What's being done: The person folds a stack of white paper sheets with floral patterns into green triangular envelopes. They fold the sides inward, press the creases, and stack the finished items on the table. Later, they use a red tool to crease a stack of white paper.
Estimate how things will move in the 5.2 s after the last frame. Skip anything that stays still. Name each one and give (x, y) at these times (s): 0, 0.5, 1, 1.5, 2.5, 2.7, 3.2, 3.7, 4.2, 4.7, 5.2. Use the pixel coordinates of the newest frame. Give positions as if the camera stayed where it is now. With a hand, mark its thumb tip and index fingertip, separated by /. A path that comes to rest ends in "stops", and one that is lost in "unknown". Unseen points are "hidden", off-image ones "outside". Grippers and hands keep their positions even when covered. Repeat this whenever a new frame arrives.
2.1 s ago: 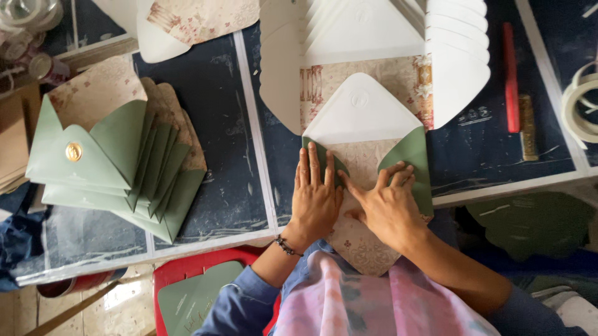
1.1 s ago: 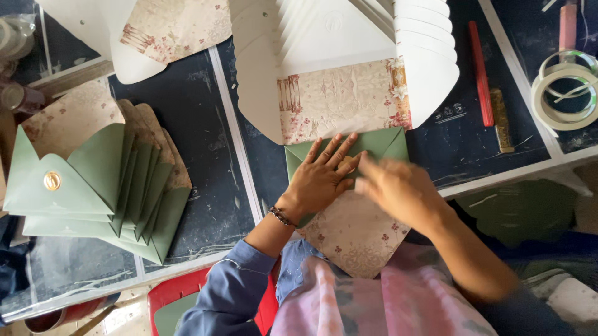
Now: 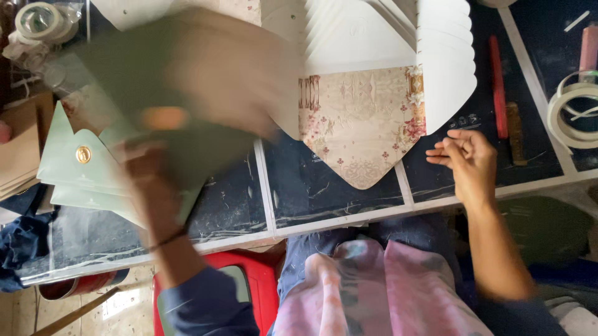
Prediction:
green envelope with floral lining: (168, 98) (89, 146) (90, 139) stops
green envelope with floral lining: (362, 101) (355, 119) (351, 164) (353, 163) (360, 170) (363, 168) (361, 170) (361, 170) (359, 172) (362, 174) (361, 182)
left hand: (160, 169)/(133, 144) (76, 170)/(31, 191) (308, 149)/(294, 126) (307, 150)/(296, 134) (284, 171)/(267, 133) (281, 173)/(274, 154) (343, 187)/(327, 154) (341, 187)/(328, 154) (334, 189)/(328, 154) (329, 161)/(307, 117) (364, 187)/(372, 151)
right hand: (447, 140)/(449, 136) (438, 139)/(439, 158) (441, 160)/(442, 162) (409, 138)/(415, 122) (438, 152)/(457, 124) (441, 159)/(450, 150) (373, 177)/(389, 155) (374, 175)/(391, 153) (378, 177)/(386, 158) (343, 212)/(333, 171) (347, 220)/(353, 187)

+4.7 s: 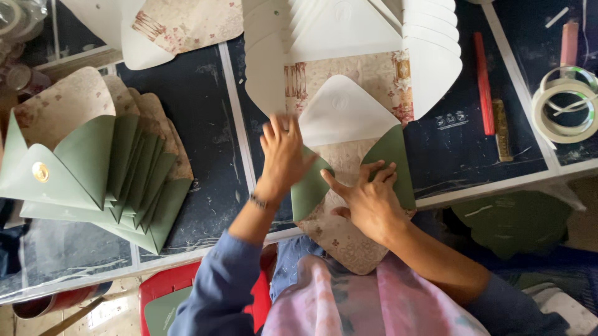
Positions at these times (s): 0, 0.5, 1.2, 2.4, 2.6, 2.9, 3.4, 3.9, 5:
green envelope with floral lining: (351, 175) (352, 185) (348, 185) (55, 152) stops
green envelope with floral lining: (348, 71) (348, 71) (348, 71) (345, 160) (347, 178) stops
left hand: (317, 162)/(293, 118) (354, 188)/(360, 151) (333, 177)/(319, 137) (277, 139)/(267, 114) (303, 151)/(283, 123) (300, 148)/(279, 142) (294, 153)/(279, 147) (287, 165)/(281, 151) (328, 202)/(310, 168)
right hand: (334, 213)/(321, 173) (337, 222)/(342, 188) (356, 170)/(377, 131) (432, 168)/(432, 181) (440, 186)/(448, 202) (396, 137)/(403, 120) (392, 137)/(396, 128) (403, 145)/(399, 134) (364, 184)/(378, 157)

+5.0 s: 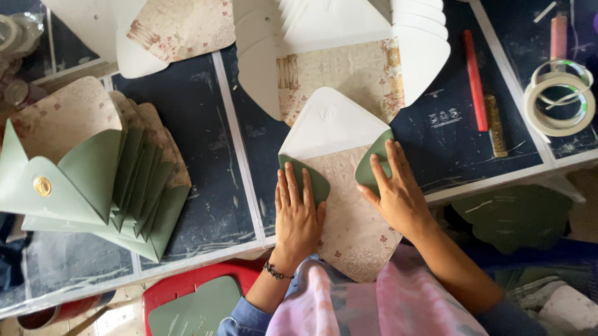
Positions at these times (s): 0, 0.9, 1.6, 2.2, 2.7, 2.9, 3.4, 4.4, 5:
green envelope with floral lining: (342, 185) (347, 186) (344, 190) (113, 105) (56, 150) (59, 153) stops
green envelope with floral lining: (340, 73) (340, 73) (340, 73) (340, 73) (330, 93) (329, 148) (343, 183) (343, 182) (338, 185)
left hand: (325, 204)/(306, 171) (327, 160)/(326, 120) (347, 187)/(325, 148) (99, 176)/(94, 167) (58, 194)/(1, 211) (202, 145)/(196, 131) (289, 153)/(279, 142) (290, 159)/(277, 145) (272, 173)/(276, 150)
right hand: (359, 185)/(373, 158) (333, 227)/(325, 185) (344, 179)/(353, 140) (428, 124)/(429, 118) (422, 97)/(419, 113) (427, 154)/(427, 170) (403, 147)/(404, 131) (396, 140)/(395, 132) (403, 152)/(401, 125)

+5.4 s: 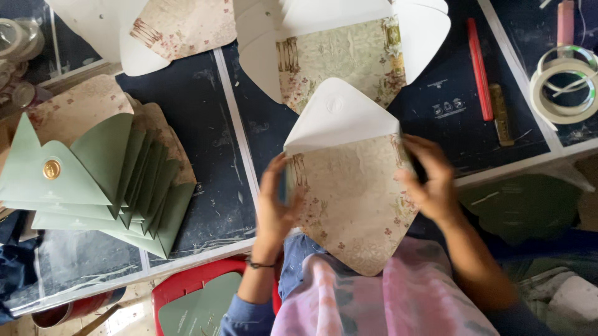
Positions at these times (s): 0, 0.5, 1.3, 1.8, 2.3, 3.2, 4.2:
left hand: (302, 186)/(287, 156) (334, 192)/(313, 162) (333, 195)/(313, 163) (335, 195)/(314, 163) (334, 195)/(314, 162) (337, 195)/(314, 162) (307, 160)/(297, 137)
right hand: (396, 170)/(402, 143) (368, 176)/(379, 150) (428, 160)/(427, 126) (368, 178)/(390, 142) (370, 182)/(388, 145) (369, 179)/(379, 153) (342, 213)/(331, 173)

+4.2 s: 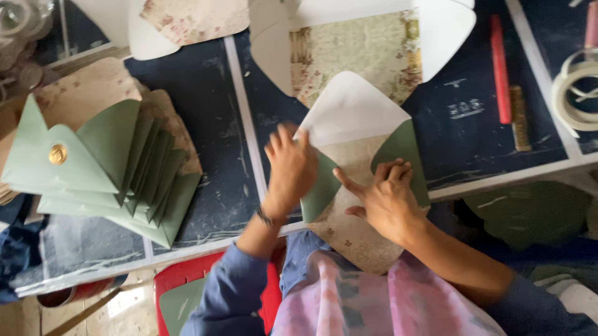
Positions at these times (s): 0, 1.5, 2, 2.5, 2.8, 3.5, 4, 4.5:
green envelope with floral lining: (363, 174) (362, 184) (306, 126) (62, 146) (52, 144) stops
green envelope with floral lining: (355, 51) (355, 51) (355, 51) (354, 54) (352, 128) (361, 171) stops
left hand: (314, 156)/(304, 132) (338, 175)/(313, 138) (248, 155)/(240, 135) (64, 183)/(24, 219) (237, 145)/(238, 121) (306, 146)/(290, 136) (306, 147)/(291, 138) (298, 158)/(293, 141)
right hand: (347, 212)/(337, 171) (372, 165)/(391, 123) (437, 122)/(442, 104) (440, 65)/(436, 82) (439, 146)/(438, 162) (403, 134)/(413, 114) (408, 134)/(414, 118) (418, 141)/(415, 123)

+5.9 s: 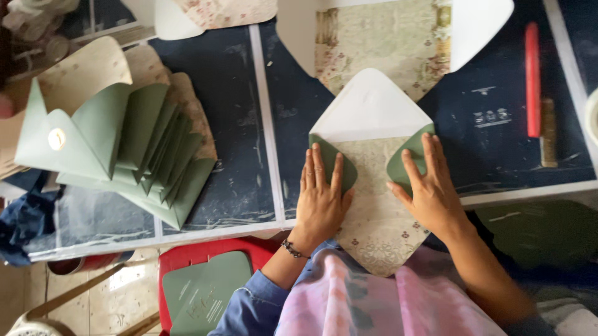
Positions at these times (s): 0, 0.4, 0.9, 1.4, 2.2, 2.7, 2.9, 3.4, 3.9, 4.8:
green envelope with floral lining: (374, 174) (372, 174) (377, 174) (373, 183) (373, 186) (346, 154) (88, 69) (69, 116) stops
green envelope with floral lining: (383, 39) (383, 39) (383, 39) (383, 39) (383, 39) (383, 39) (386, 36) (388, 98) (392, 172) (383, 172)
left hand: (354, 192)/(340, 156) (353, 191)/(340, 155) (335, 174)/(337, 151) (380, 194)/(391, 148) (357, 172)/(335, 134) (285, 156)/(288, 142) (88, 150)/(58, 149) (129, 147)/(102, 127) (326, 142)/(305, 119) (319, 147)/(310, 135)
right hand: (390, 183)/(404, 153) (394, 181)/(403, 155) (351, 218)/(347, 173) (352, 219)/(357, 184) (384, 164)/(404, 125) (467, 89)/(468, 83) (467, 52)/(471, 59) (467, 122)/(463, 142) (469, 171)/(469, 170) (434, 132)/(434, 127)

